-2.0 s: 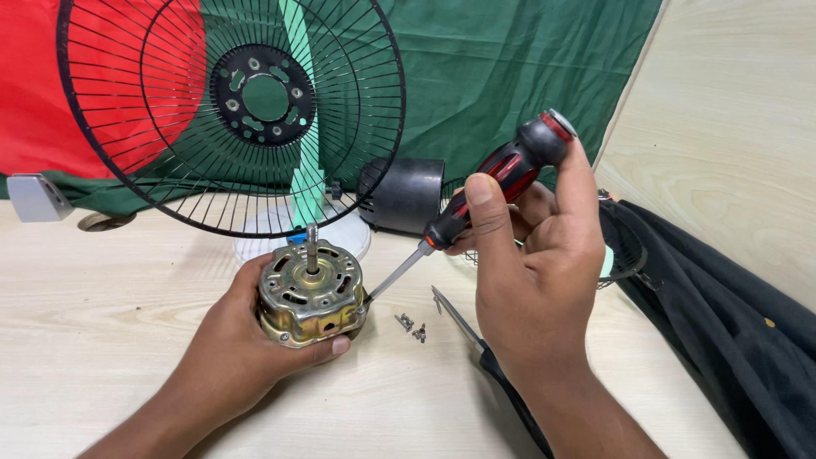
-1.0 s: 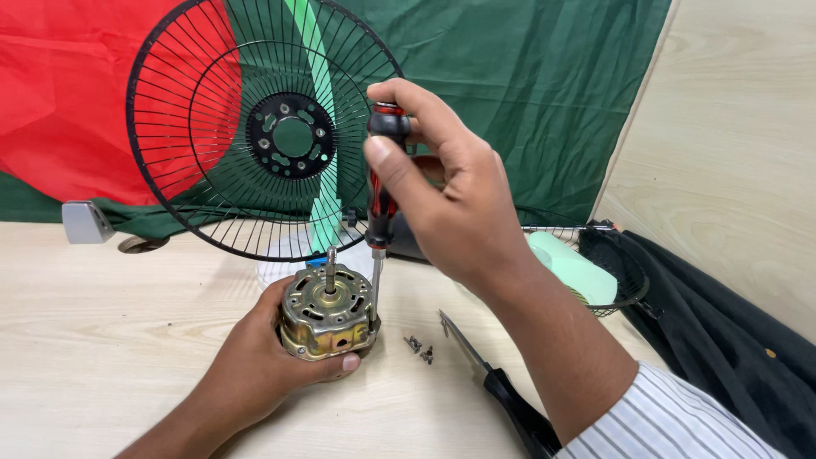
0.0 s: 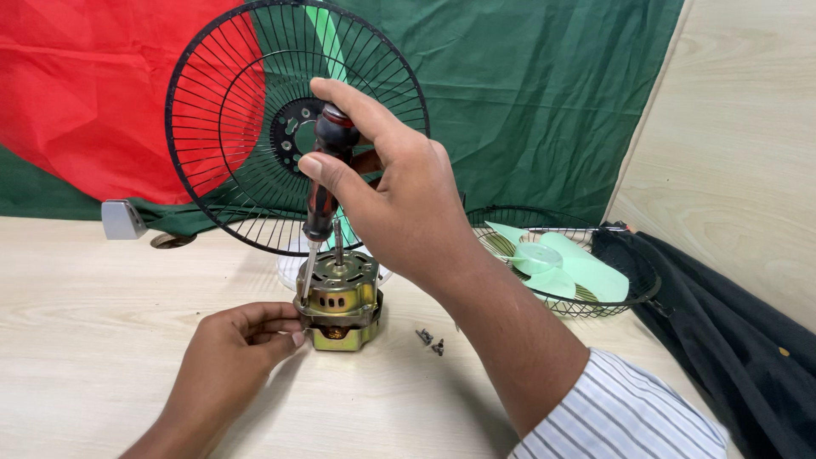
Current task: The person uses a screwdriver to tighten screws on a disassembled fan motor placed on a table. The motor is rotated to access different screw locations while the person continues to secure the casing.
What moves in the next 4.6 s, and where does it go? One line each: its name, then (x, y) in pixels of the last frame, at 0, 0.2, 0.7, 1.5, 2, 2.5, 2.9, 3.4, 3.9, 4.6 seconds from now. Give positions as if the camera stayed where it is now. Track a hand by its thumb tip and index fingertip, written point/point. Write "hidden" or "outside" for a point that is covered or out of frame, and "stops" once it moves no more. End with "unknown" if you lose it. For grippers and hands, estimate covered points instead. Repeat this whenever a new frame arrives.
red and black screwdriver: (323, 198) (313, 193) (326, 190) (308, 184) (302, 190) (299, 193) (308, 192) (308, 196) (306, 190) (307, 189)
left hand: (304, 333)/(305, 322) (310, 335)/(307, 325) (314, 331)/(283, 308) (316, 331)/(281, 311) (319, 333)/(283, 314) (315, 334)/(281, 316) (313, 333)/(278, 323) stops
right hand: (305, 163)/(314, 83) (286, 155)/(298, 82) (307, 160)/(312, 71) (287, 151)/(284, 66) (278, 153)/(277, 66) (263, 155)/(268, 79) (284, 170)/(280, 79) (272, 174)/(264, 81) (270, 174)/(274, 74) (284, 160)/(275, 83)

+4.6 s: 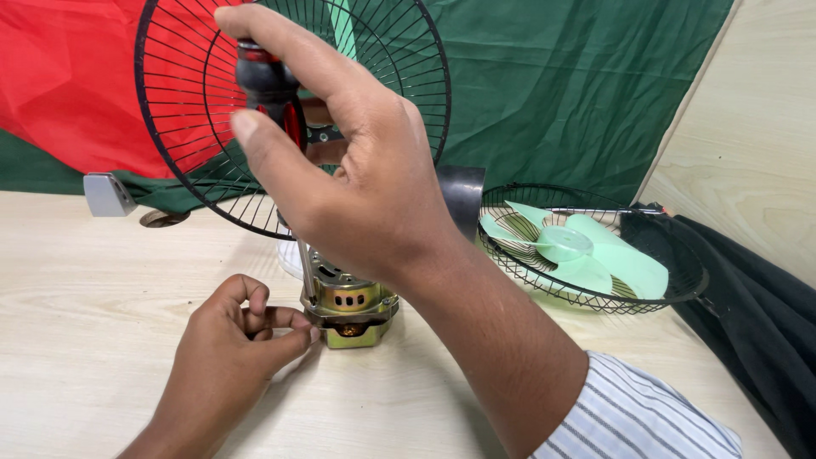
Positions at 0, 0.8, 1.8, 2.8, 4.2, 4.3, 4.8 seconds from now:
right hand: (255, 135)/(235, 32) (290, 140)/(263, 21) (242, 122)/(240, 29) (231, 130)/(229, 24) (257, 129)/(263, 23) (270, 113)/(261, 6) (263, 121)/(268, 18)

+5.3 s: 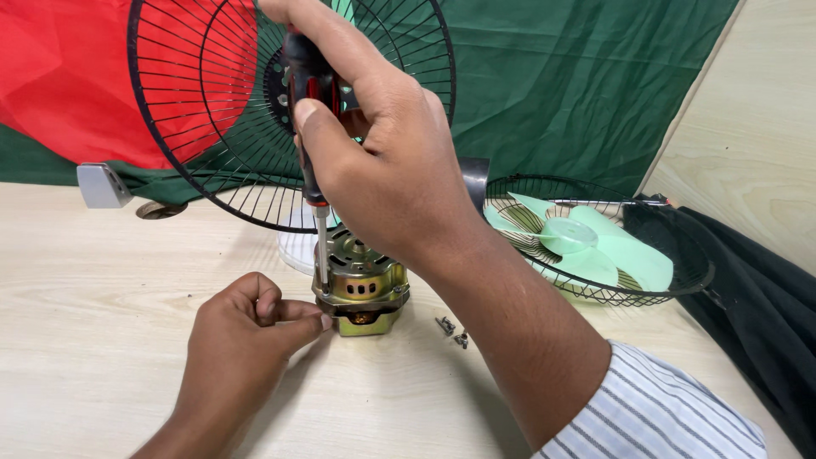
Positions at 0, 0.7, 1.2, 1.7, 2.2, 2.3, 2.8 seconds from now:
left hand: (319, 315)/(274, 315) (323, 301)/(335, 314) (323, 293)/(307, 314) (321, 297)/(302, 318) (321, 298)/(311, 319) stops
right hand: (305, 111)/(284, 11) (266, 126)/(279, 15) (292, 93)/outside (287, 112)/(248, 12) (294, 126)/(254, 16) (287, 137)/(258, 21) (271, 139)/(250, 13)

